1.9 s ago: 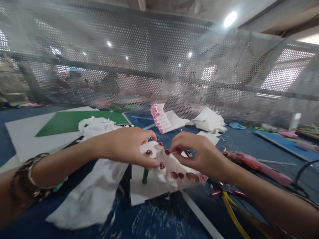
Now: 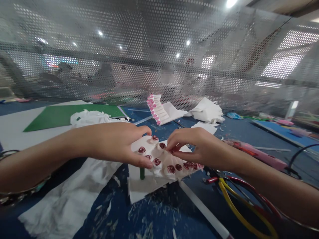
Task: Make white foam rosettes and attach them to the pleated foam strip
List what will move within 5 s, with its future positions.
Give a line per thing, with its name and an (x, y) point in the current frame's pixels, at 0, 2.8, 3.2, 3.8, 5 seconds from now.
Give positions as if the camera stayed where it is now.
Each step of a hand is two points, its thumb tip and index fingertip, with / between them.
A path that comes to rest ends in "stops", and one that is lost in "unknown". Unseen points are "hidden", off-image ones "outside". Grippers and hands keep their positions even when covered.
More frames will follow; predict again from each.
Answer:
pleated white foam strip with dark red rosettes: (164, 163) (171, 153) stops
pink hot glue gun: (255, 155) (245, 151) (235, 139) (213, 110) (209, 108)
left hand: (154, 163)/(149, 146) (165, 128)/(171, 123) (163, 124)/(164, 123) (163, 122)/(161, 121) (167, 123)/(162, 119)
right hand: (174, 155)/(168, 155) (249, 161)/(254, 163) unknown

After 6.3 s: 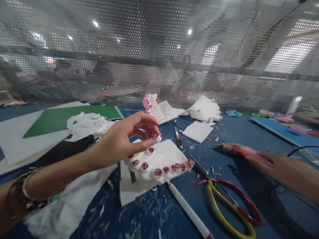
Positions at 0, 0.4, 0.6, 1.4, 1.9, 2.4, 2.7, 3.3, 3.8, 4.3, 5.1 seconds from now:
pleated white foam strip with dark red rosettes: (158, 161) (158, 161) (158, 161) (158, 161) (151, 163) (151, 164) (151, 164) (152, 165) stops
small white rosette with red center: (157, 138) (159, 147) (161, 150) (167, 151) (159, 153) (157, 155) (155, 155) stops
left hand: (154, 141)/(156, 127) (160, 152)/(164, 129) (162, 156)/(166, 125) (149, 132)/(154, 119) (153, 139)/(159, 135) (153, 141)/(159, 140) (153, 142)/(159, 150) stops
right hand: (248, 157)/(256, 161) (183, 156)/(167, 155) (168, 157)/(163, 154) (169, 155)/(166, 150) (161, 157)/(159, 159) (161, 155)/(158, 160) (159, 157)/(157, 164) (166, 153)/(159, 154) (164, 159)/(157, 166) (163, 158)/(158, 158) (158, 160)/(157, 163)

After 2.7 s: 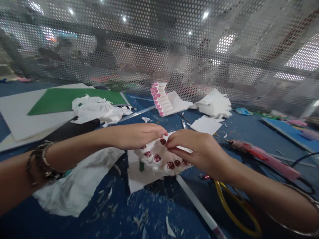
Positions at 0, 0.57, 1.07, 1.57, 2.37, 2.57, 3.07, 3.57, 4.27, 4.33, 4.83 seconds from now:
right hand: (172, 148)/(169, 155) (181, 145)/(172, 145) (177, 151)/(169, 157) (176, 150)/(171, 149) (171, 151)/(168, 154) (173, 150)/(168, 154) (172, 151)/(169, 153) (172, 150)/(169, 154) (173, 150)/(170, 154) (173, 150)/(170, 154) (174, 151)/(169, 151)

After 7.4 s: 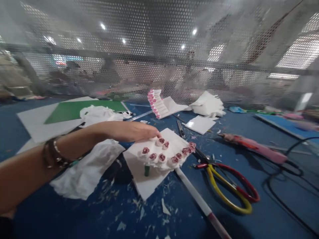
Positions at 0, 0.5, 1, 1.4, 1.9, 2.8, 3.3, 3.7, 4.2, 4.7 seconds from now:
pleated white foam strip with dark red rosettes: (163, 153) (172, 147) (172, 146) (165, 148) (165, 148) (174, 150) (176, 154) (173, 130) (172, 121) (170, 131)
small white rosette with red center: (166, 145) (170, 141) (162, 141) (163, 141) (164, 143) (167, 145) (163, 151) (162, 129) (168, 110) (170, 121)
left hand: (164, 135)/(168, 142) (161, 135)/(165, 140) (158, 127)/(165, 132) (162, 126)/(167, 133) (161, 127)/(165, 132) (164, 118)/(168, 123) (161, 119)/(164, 111) (142, 92)/(146, 98) (147, 99)/(151, 103) (154, 109)/(153, 113)

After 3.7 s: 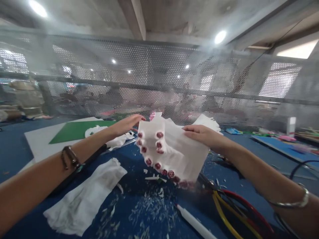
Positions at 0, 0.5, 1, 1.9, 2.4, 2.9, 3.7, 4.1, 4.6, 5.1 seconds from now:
pleated white foam strip with dark red rosettes: (170, 151) (170, 143) (168, 152) (165, 139) (153, 146) (154, 144) (154, 155) stops
small white rosette with red center: (160, 151) (166, 132) (168, 142) (157, 130) (148, 132) (146, 132) hidden hidden hidden hidden
wrinkled white sheet: (86, 197) (86, 197) (86, 197) (86, 197) (86, 197) (86, 197) (82, 199) (84, 189) (125, 208) hidden
white pen with dark red end: (197, 224) (197, 224) (197, 224) (197, 224) (197, 224) (197, 224) (197, 224) outside (194, 181) (201, 205)
left hand: (143, 116)/(146, 121) (148, 122)/(151, 125) (153, 131)/(152, 135) (146, 131)/(145, 131) (141, 132)/(141, 134) (138, 140)/(137, 137) (109, 184)/(124, 167) (109, 163)/(102, 163) (145, 169)/(130, 165) (161, 202)/(142, 204)
right hand: (184, 134)/(178, 137) (182, 136)/(177, 136) (184, 135)/(180, 124) (187, 133)/(185, 127) (187, 133)/(187, 123) (186, 137)/(184, 125) (180, 162)/(176, 158) outside (183, 174)/(189, 179) (182, 231)/(176, 208)

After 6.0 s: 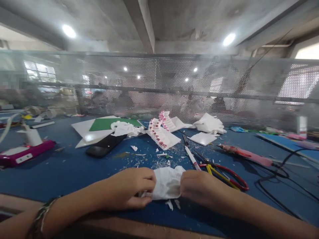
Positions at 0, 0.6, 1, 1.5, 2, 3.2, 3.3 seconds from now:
left hand: (147, 199)/(148, 201) (151, 191)/(142, 198) (147, 194)/(140, 197) (145, 191)/(137, 193) (152, 193)/(143, 193) (145, 190)/(141, 191) (144, 193)/(145, 195)
right hand: (181, 195)/(184, 202) (180, 192)/(183, 196) (183, 190)/(187, 194) (181, 183)/(190, 190) (182, 182)/(189, 189) (184, 183)/(190, 185) (185, 185)/(184, 185)

